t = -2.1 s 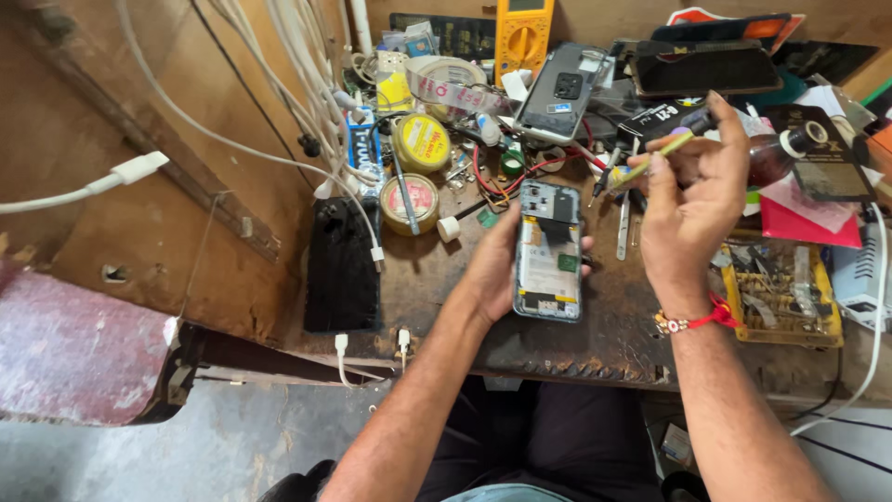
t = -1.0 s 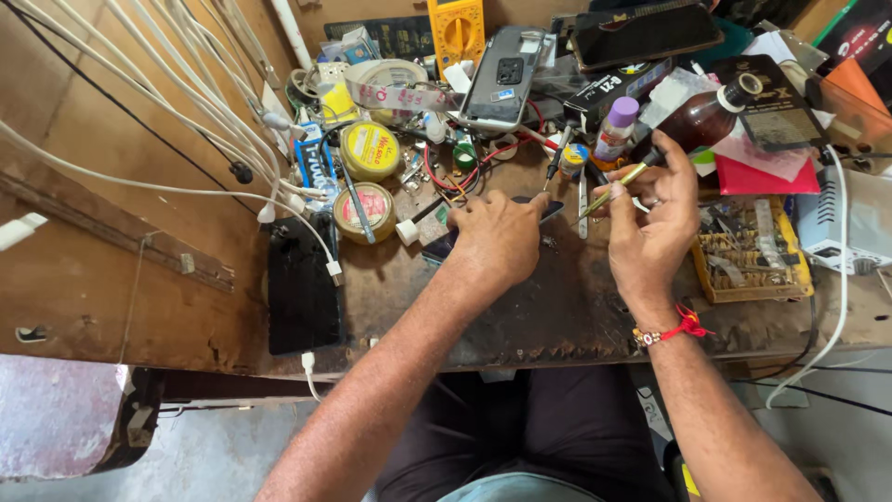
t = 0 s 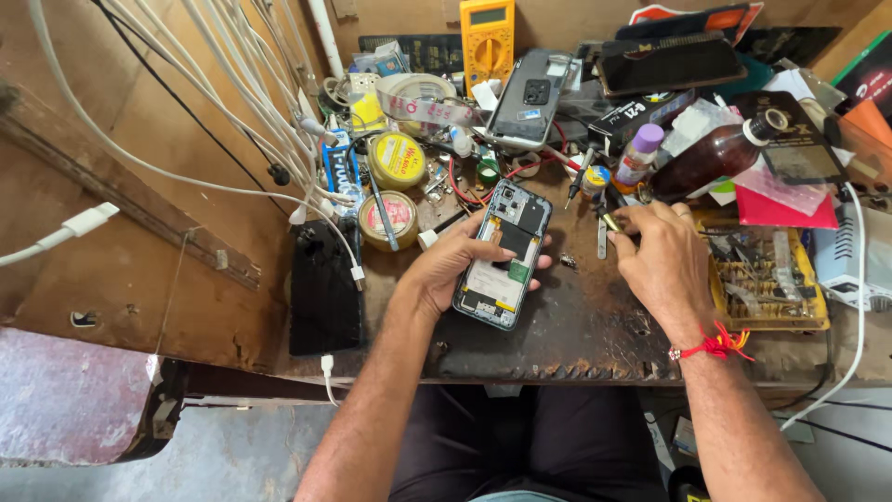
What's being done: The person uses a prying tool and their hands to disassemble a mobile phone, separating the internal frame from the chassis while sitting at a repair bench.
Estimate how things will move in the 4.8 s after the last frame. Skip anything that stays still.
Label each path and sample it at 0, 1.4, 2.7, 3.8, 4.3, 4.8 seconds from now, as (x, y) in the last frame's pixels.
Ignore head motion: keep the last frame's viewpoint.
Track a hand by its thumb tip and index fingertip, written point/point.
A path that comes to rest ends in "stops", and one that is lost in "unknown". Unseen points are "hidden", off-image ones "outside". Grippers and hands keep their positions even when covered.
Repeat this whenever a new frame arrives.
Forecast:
opened smartphone with exposed battery and blue frame: (503, 254) (500, 262) (504, 266) (502, 265) (506, 245) (466, 256)
thin yellow-green screwdriver: (612, 224) (597, 241) stops
left hand: (508, 260)/(526, 209) (506, 266)/(528, 221) (510, 275)/(529, 216) (511, 275)/(530, 224) (510, 272)/(533, 196) (543, 245)/(542, 232)
right hand: (615, 236)/(618, 217) (590, 175)/(586, 201) (540, 195)/(543, 195) (549, 197)/(548, 188) (601, 193)/(606, 190) (627, 206)/(632, 203)

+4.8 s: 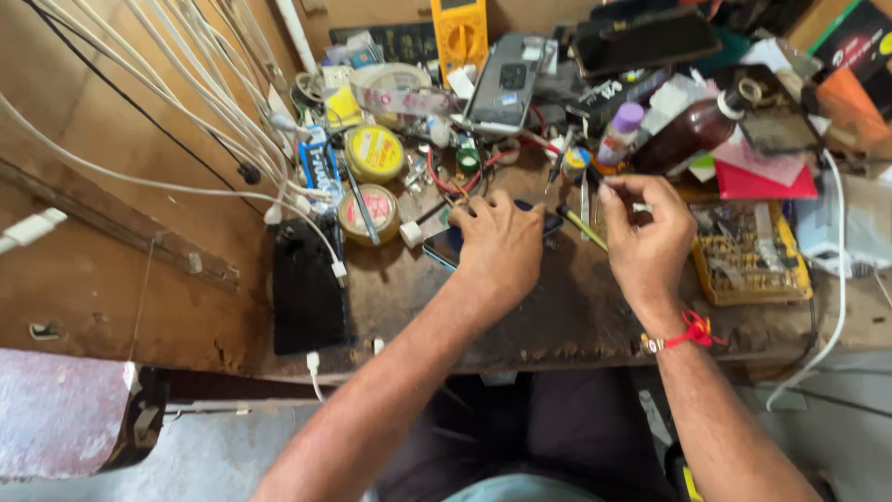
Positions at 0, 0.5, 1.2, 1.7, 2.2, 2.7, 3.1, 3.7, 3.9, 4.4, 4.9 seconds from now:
opened smartphone with exposed battery and blue frame: (452, 245) (500, 207) (470, 249) (468, 249) (475, 251) (505, 219) (510, 216) (503, 212) (503, 211) (505, 215) (496, 210)
left hand: (527, 230)/(526, 217) (489, 235)/(525, 172) (471, 221)/(488, 204) (431, 201)/(487, 196) (439, 206)/(492, 196) (465, 177)/(515, 173) (471, 176)/(522, 173) (470, 176)/(522, 166) (470, 175)/(524, 165) (470, 176)/(525, 167) (462, 176)/(511, 163)
right hand: (608, 187)/(613, 183) (583, 219)/(594, 210) (553, 238)/(559, 229) (546, 215)/(553, 203) (539, 212)/(553, 212) (545, 206)/(554, 201) (500, 264)/(538, 204) (482, 270)/(532, 207) (481, 271)/(526, 208) (493, 259)/(538, 209) (488, 290)/(495, 261)

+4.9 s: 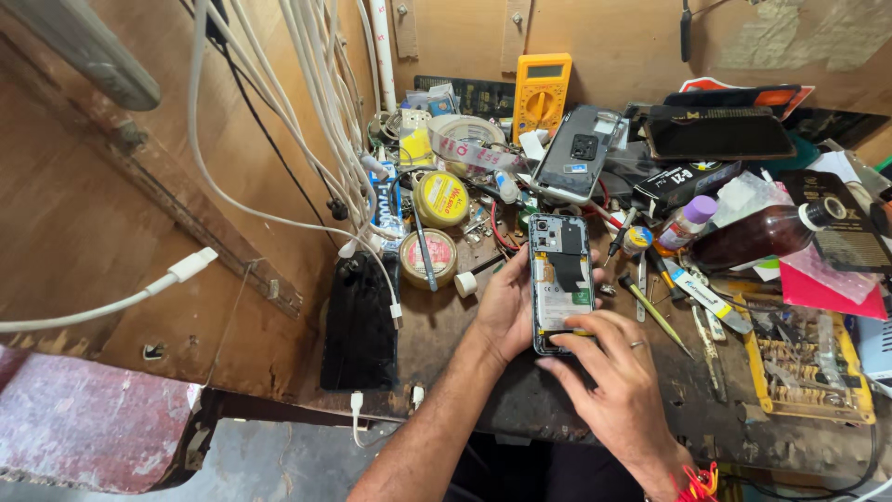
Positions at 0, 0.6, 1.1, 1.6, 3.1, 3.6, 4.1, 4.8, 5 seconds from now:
opened smartphone with exposed battery and blue frame: (562, 283) (555, 284) (557, 281) (557, 281) (572, 269) (568, 269) (573, 268) (572, 257) (572, 258)
left hand: (528, 241)/(580, 238) (522, 244)/(571, 242) (521, 245)/(564, 240) (520, 244)/(564, 236) (580, 304)/(563, 221) (581, 304)/(557, 219) (588, 316)/(552, 218) stops
right hand: (547, 363)/(560, 336) (541, 358)/(554, 337) (554, 351)/(558, 337) (556, 352)/(560, 337) (601, 333)/(605, 318) (601, 337)/(607, 318) (582, 278)/(583, 262) (568, 276)/(583, 275) (569, 278)/(586, 277)

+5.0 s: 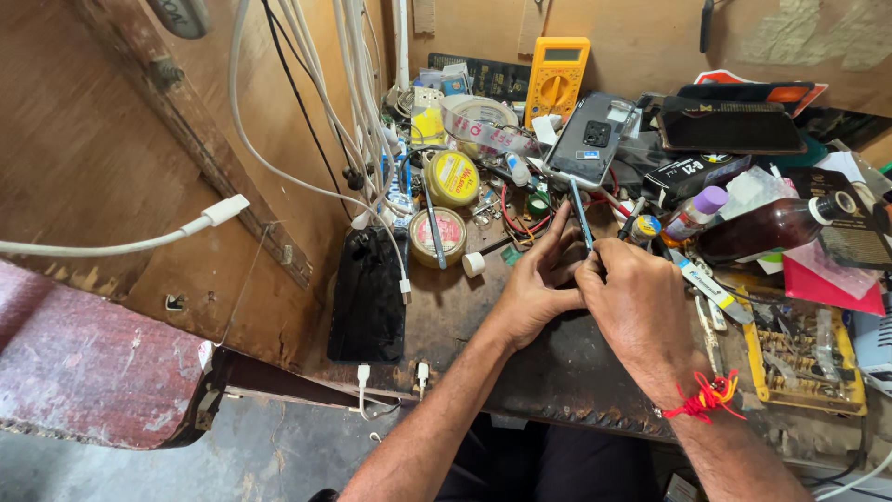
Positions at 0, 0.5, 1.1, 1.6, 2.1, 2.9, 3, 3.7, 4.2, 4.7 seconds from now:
opened smartphone with exposed battery and blue frame: (587, 240) (586, 240) (570, 238) (572, 232) (572, 231) (576, 231) (575, 232) stops
left hand: (597, 297)/(566, 205) (597, 297)/(567, 203) (566, 257)/(570, 208) (570, 263)/(571, 202) (574, 267)/(570, 197) (598, 281)/(548, 192) (596, 280)/(548, 192) (596, 283)/(549, 194) (558, 260)/(562, 190) (556, 255)/(561, 186)
right hand: (584, 259)/(601, 259) (586, 259)/(599, 261) (615, 279)/(619, 252) (595, 289)/(598, 270) (597, 293)/(606, 273) (588, 261)/(595, 246) (585, 263)/(593, 251) (581, 261)/(588, 247) (644, 285)/(629, 270) (629, 296)/(615, 274)

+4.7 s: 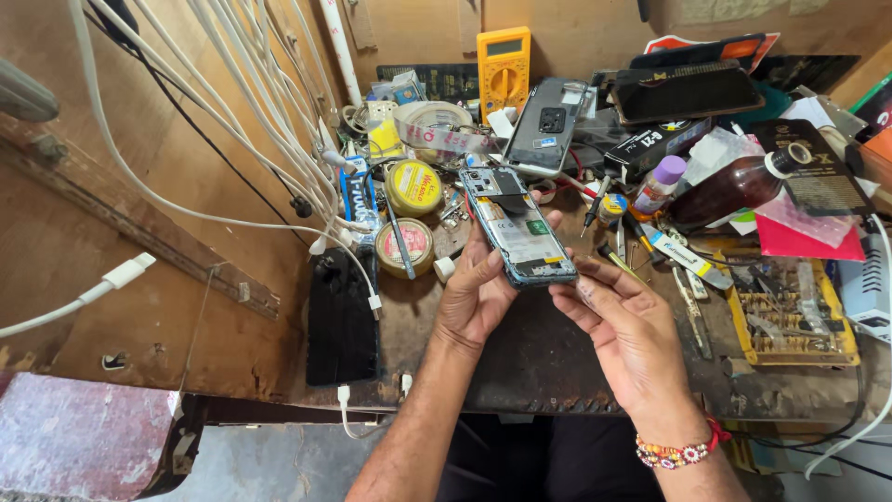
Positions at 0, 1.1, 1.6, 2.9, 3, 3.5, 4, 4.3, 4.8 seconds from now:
opened smartphone with exposed battery and blue frame: (517, 227) (524, 230) (528, 231) (563, 239) (565, 244) (554, 253) stops
left hand: (500, 257)/(504, 184) (502, 243)/(517, 200) (502, 250)/(522, 199) (553, 246)/(559, 212) (568, 236)/(558, 212) (578, 249)/(552, 213) (573, 247)/(543, 193) (572, 249)/(547, 188) (581, 260)/(557, 183)
right hand: (589, 284)/(575, 263) (579, 278)/(574, 257) (597, 281)/(587, 277) (620, 296)/(614, 285) (615, 299)/(612, 288) (587, 314)/(596, 299) (586, 316)/(592, 299) (580, 317)/(586, 297) (599, 233)/(599, 203)

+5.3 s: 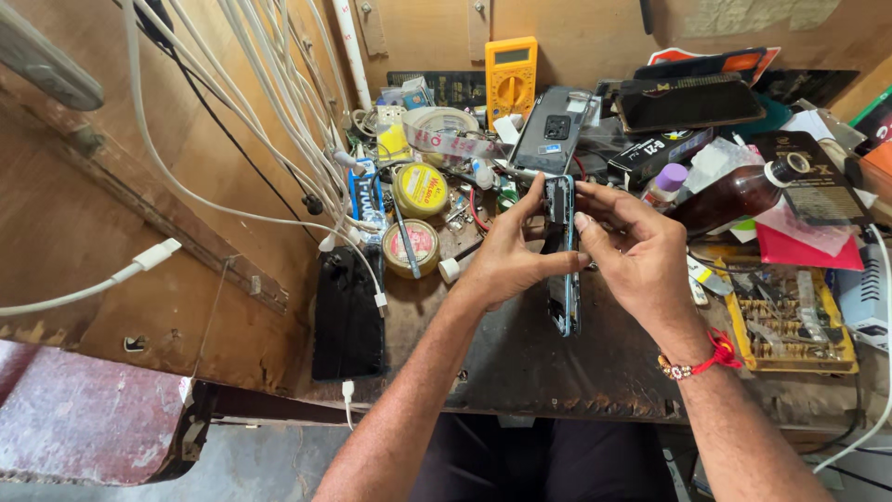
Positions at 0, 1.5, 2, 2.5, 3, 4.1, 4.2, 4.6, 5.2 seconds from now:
opened smartphone with exposed battery and blue frame: (562, 251) (563, 232) (571, 235) (564, 236) (555, 246) (557, 260) stops
left hand: (584, 263)/(538, 175) (579, 283)/(557, 163) (576, 287)/(572, 173) (585, 270)/(544, 151) (590, 253)/(510, 164) (562, 234)/(505, 190) (535, 226)/(505, 199) (506, 227)/(521, 212) (496, 221)/(544, 213)
right hand: (580, 221)/(579, 187) (604, 215)/(588, 186) (601, 206)/(580, 174) (619, 208)/(603, 177) (590, 283)/(585, 256) (597, 292)/(579, 268) (597, 290)/(579, 267) (597, 297)/(581, 272) (605, 299)/(586, 273)

